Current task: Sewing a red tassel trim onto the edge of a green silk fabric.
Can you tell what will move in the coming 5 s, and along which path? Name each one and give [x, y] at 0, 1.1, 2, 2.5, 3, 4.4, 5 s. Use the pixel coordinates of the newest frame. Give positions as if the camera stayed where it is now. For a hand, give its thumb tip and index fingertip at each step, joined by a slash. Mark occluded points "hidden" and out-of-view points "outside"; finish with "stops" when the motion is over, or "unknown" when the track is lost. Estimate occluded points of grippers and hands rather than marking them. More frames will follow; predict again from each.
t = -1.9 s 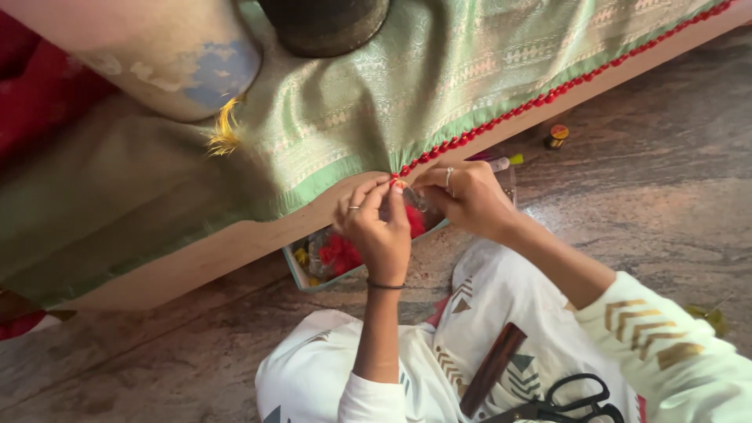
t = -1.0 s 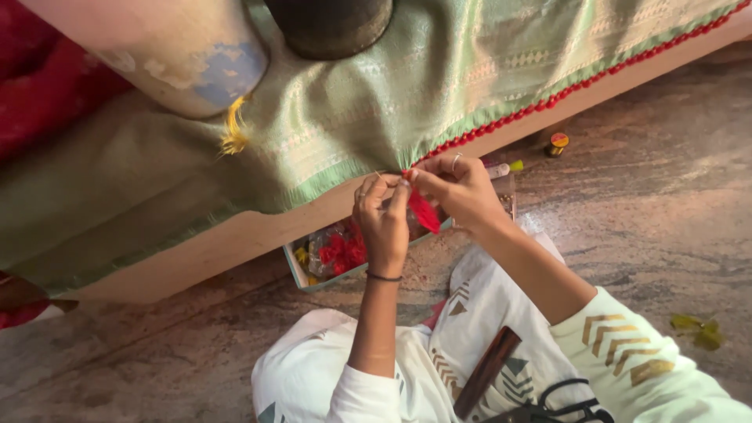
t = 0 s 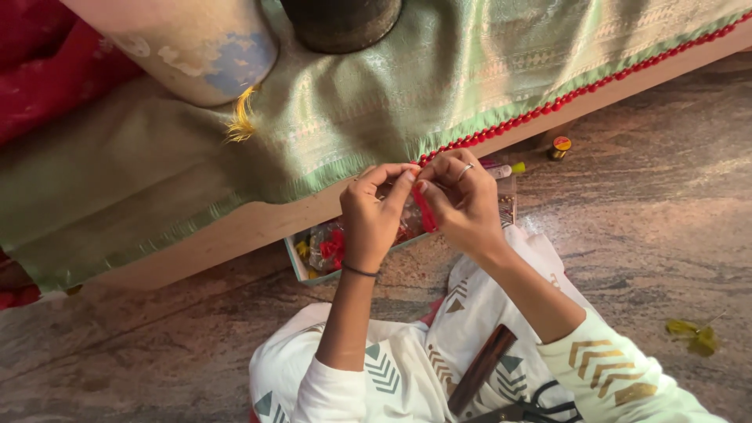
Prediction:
red thread bundle with needle: [425, 210] [421, 210] [426, 208] [427, 212] [430, 212] [433, 190] [424, 188]
left hand: [409, 173]/[411, 171] [395, 167]/[396, 168] [412, 175]/[412, 173] [412, 180]/[408, 176] [413, 176]/[410, 175] [405, 166]/[413, 152] [406, 160]/[402, 165]
right hand: [423, 180]/[426, 178] [431, 175]/[430, 175] [434, 170]/[429, 153] [430, 175]/[424, 164] [425, 182]/[426, 180] [439, 163]/[440, 160] outside/[561, 411]

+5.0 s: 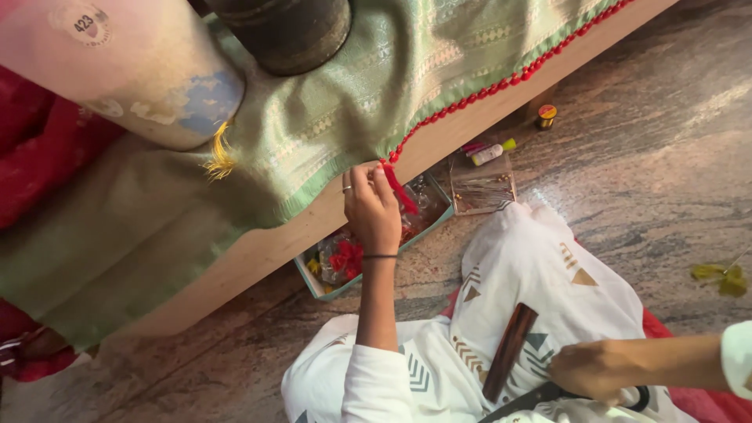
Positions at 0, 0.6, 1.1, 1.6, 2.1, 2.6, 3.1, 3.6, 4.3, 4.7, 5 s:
red thread bundle with needle: [401, 190] [393, 196] [407, 203] [395, 211] [404, 193] [401, 192] [407, 205] [408, 226] [402, 221] [408, 226] [403, 210]
black-handled scissors: [550, 391] [562, 299] [503, 234] [496, 229] [498, 227] [521, 192] [527, 183] [525, 170] [506, 166] stops
left hand: [377, 166]/[374, 172] [366, 179]/[370, 180] [366, 181]/[370, 179] [371, 182]/[370, 184] [372, 177]/[369, 179] [382, 166]/[386, 158] [387, 169]/[400, 169] [391, 184]/[403, 180] [391, 187]/[406, 186] [390, 184]/[401, 183] [392, 180]/[402, 182]
right hand: [611, 400]/[587, 382] [594, 330]/[594, 319] [535, 252]/[543, 264] [523, 251]/[550, 261] [522, 253]/[549, 259] [541, 221]/[572, 223] [548, 216]/[583, 200] [556, 208]/[597, 179] [536, 205]/[550, 171] stops

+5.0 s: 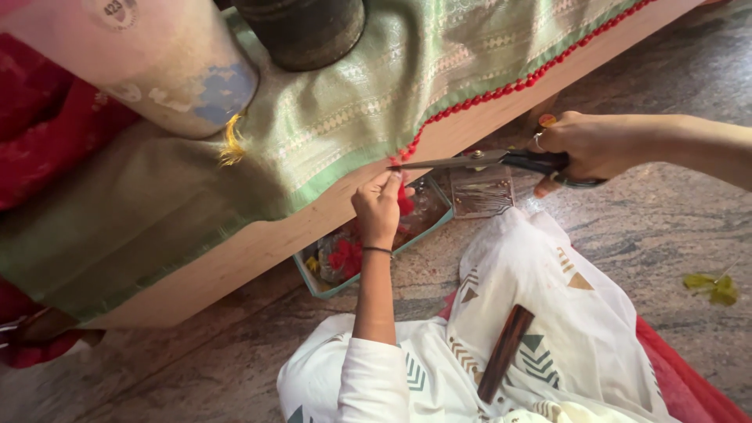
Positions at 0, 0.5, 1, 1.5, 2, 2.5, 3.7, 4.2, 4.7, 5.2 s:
red thread bundle with needle: [405, 201] [400, 228] [434, 225] [511, 248] [501, 252] stops
black-handled scissors: [503, 159] [569, 347] [550, 378] stops
left hand: [396, 173]/[405, 175] [383, 193]/[392, 189] [404, 204]/[414, 199] [381, 217]/[373, 225] [387, 166]/[390, 161] [405, 163]/[411, 162] [425, 157]/[424, 158] [368, 161]/[419, 137] [416, 162]/[418, 159] [395, 165]/[395, 160]
right hand: [534, 201]/[549, 172] [594, 376]/[579, 350] [458, 260]/[456, 247] [551, 283]/[550, 267] [459, 226]/[467, 212] [467, 164]/[463, 160] [602, 48]/[586, 44] [609, 46]/[593, 50] [575, 72]/[561, 78] [424, 158]/[416, 155]

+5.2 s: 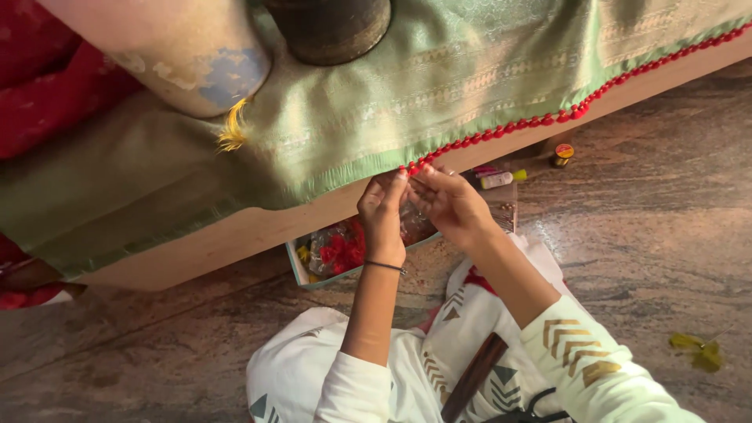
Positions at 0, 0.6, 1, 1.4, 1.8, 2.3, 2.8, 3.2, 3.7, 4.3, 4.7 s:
left hand: [399, 174]/[400, 168] [409, 174]/[409, 165] [418, 172]/[424, 173] [411, 177]/[416, 174] [380, 176]/[408, 166] [391, 176]/[414, 169] [409, 175]/[412, 169] [418, 172]/[424, 167] [441, 176]/[437, 172] [430, 175]/[432, 172] [425, 173]/[428, 172]
right hand: [431, 172]/[424, 166] [423, 180]/[437, 158] [445, 177]/[450, 164] [560, 116]/[533, 119] [650, 93]/[640, 88] [663, 88]/[650, 81] [654, 91]/[645, 87] [650, 93]/[638, 87] stops

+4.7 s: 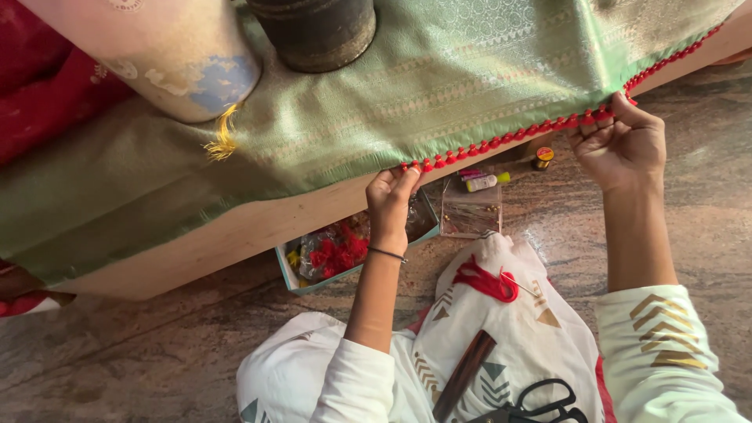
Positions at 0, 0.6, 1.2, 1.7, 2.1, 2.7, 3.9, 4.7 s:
green silk fabric with red tassel trim: [364, 119] [359, 120] [357, 120] [356, 120] [352, 119] [354, 117] [350, 127] [349, 108]
red thread bundle with needle: [486, 282] [486, 282] [486, 282] [486, 282] [486, 282] [486, 282] [473, 284] [420, 286]
left hand: [413, 170]/[416, 169] [368, 164]/[403, 152] [376, 165]/[388, 166] [373, 167]/[386, 165] [372, 166]/[384, 161] [373, 169]/[384, 165] [363, 172]/[373, 174] [434, 238]/[441, 234]
right hand: [621, 90]/[610, 87] [616, 91]/[602, 85] [612, 89]/[599, 83] [612, 86]/[599, 83] [644, 80]/[626, 80] [730, 133]/[732, 126] [525, 258]/[524, 257] [465, 214]/[468, 204]

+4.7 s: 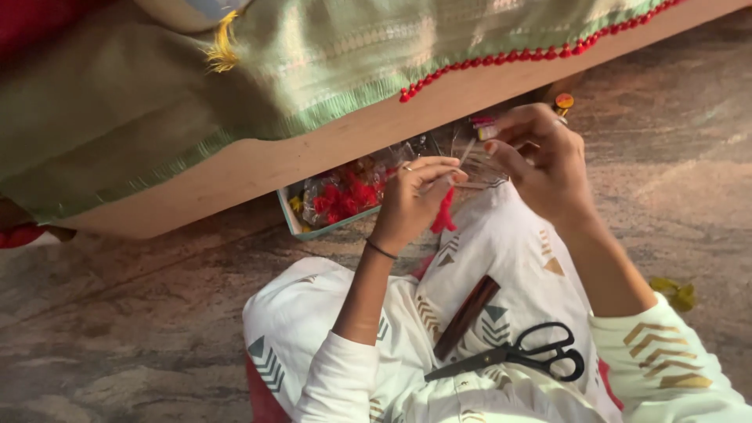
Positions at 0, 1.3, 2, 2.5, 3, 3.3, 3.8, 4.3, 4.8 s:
green silk fabric with red tassel trim: [367, 45] [367, 45] [367, 45] [367, 45] [367, 45] [367, 45] [367, 45] [367, 45] [382, 45]
red thread bundle with needle: [445, 211] [545, 235] [545, 255] [536, 255] [518, 264] [510, 262] [495, 269] [494, 191] [469, 189]
dark brown comb: [466, 317] [535, 247] [568, 229] [585, 202] [568, 225] [578, 191] [562, 267] [550, 330] [550, 330]
left hand: [453, 181]/[461, 178] [492, 285]/[499, 287] [500, 294]/[505, 298] [483, 288]/[489, 290] [469, 291]/[473, 290] [462, 289]/[464, 290] [437, 279]/[441, 281] [462, 181]/[463, 178] [401, 108]/[403, 110]
right hand: [488, 156]/[493, 145] [544, 260]/[536, 249] [562, 242]/[555, 224] [567, 223]/[558, 210] [559, 238]/[551, 220] [561, 232]/[559, 222] [560, 274]/[554, 275] [473, 181]/[468, 170] [454, 148]/[445, 138]

